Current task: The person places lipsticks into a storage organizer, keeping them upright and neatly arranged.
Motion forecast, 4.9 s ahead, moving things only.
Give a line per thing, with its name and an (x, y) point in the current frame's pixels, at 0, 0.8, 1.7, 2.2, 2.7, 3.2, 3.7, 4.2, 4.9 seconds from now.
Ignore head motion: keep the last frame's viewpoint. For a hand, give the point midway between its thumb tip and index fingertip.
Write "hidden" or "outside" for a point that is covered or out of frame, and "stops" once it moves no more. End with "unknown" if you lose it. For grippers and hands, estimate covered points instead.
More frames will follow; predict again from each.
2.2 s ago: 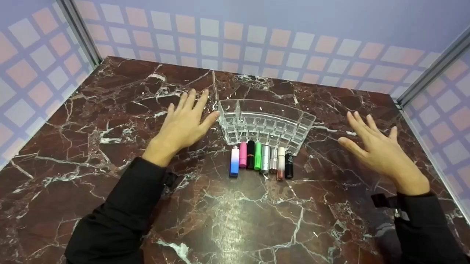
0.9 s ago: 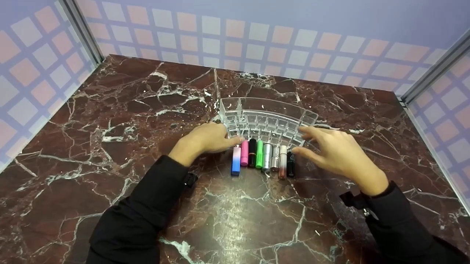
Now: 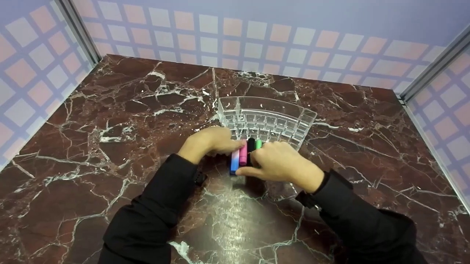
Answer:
blue and pink gradient lipstick: (235, 160) (234, 159) (232, 159) (232, 159) (231, 159) (233, 153) (240, 140) (244, 124) (247, 111)
left hand: (233, 144) (231, 146) (229, 147) (230, 148) (229, 147) (231, 137) (232, 124) (236, 111) (245, 101)
right hand: (248, 169) (231, 156) (232, 172) (233, 172) (233, 172) (233, 152) (241, 150) (243, 137) (241, 126)

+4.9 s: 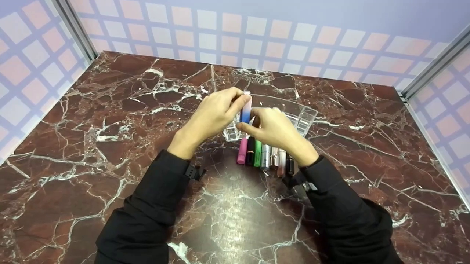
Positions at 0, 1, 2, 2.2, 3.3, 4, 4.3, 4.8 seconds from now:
blue and pink gradient lipstick: (246, 109) (234, 103) (232, 109) stops
left hand: (245, 99) (235, 93) (233, 99) stops
right hand: (240, 124) (229, 110) (228, 113) stops

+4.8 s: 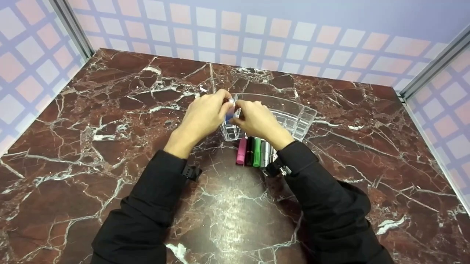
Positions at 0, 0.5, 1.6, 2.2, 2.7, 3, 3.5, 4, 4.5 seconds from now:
left hand: (229, 99) (228, 102) (229, 99) (246, 97) (262, 109) (275, 119) (286, 131) (288, 144) (288, 151)
right hand: (229, 114) (229, 114) (237, 112) (254, 113) (273, 121) (281, 125) (288, 136) (294, 142) (295, 148)

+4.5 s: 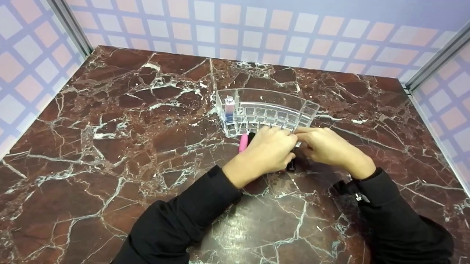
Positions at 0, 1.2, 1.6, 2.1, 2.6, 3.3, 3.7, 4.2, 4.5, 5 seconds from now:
black lipstick with white markings: (291, 163) (297, 157) (298, 157) (300, 157) (301, 157) (299, 148) (300, 142) (299, 140) (299, 140) (302, 133)
left hand: (290, 147) (289, 162) (289, 164) (290, 165) (291, 166) (287, 155) (287, 150) (284, 148) (284, 147) (290, 140)
right hand: (297, 143) (296, 147) (298, 149) (299, 152) (301, 151) (302, 137) (306, 131) (307, 132) (307, 134) (309, 127)

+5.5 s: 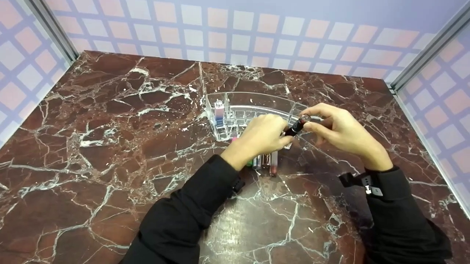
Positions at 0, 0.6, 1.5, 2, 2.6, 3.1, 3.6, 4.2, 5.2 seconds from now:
black lipstick with white markings: (296, 127) (299, 119) (297, 118) (296, 119) stops
left hand: (287, 136) (292, 123) (290, 120) (288, 122) (286, 122) (285, 122) (286, 122) (287, 121) (289, 109)
right hand: (301, 120) (304, 109) (300, 107) (298, 109) (297, 112) (296, 112) (295, 114) (296, 111) (300, 106)

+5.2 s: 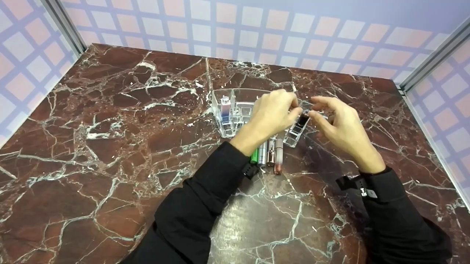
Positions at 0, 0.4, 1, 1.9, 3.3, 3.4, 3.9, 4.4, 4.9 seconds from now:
hot pink lipstick: (240, 144) (240, 144) (240, 144) (240, 144) (232, 147) (231, 149) stops
left hand: (296, 107) (282, 103) (247, 116) (234, 135) (230, 143) (230, 143) (229, 146) (232, 146) (233, 143)
right hand: (307, 104) (309, 103) (295, 112) (239, 146) (236, 157) (235, 157) (234, 159) stops

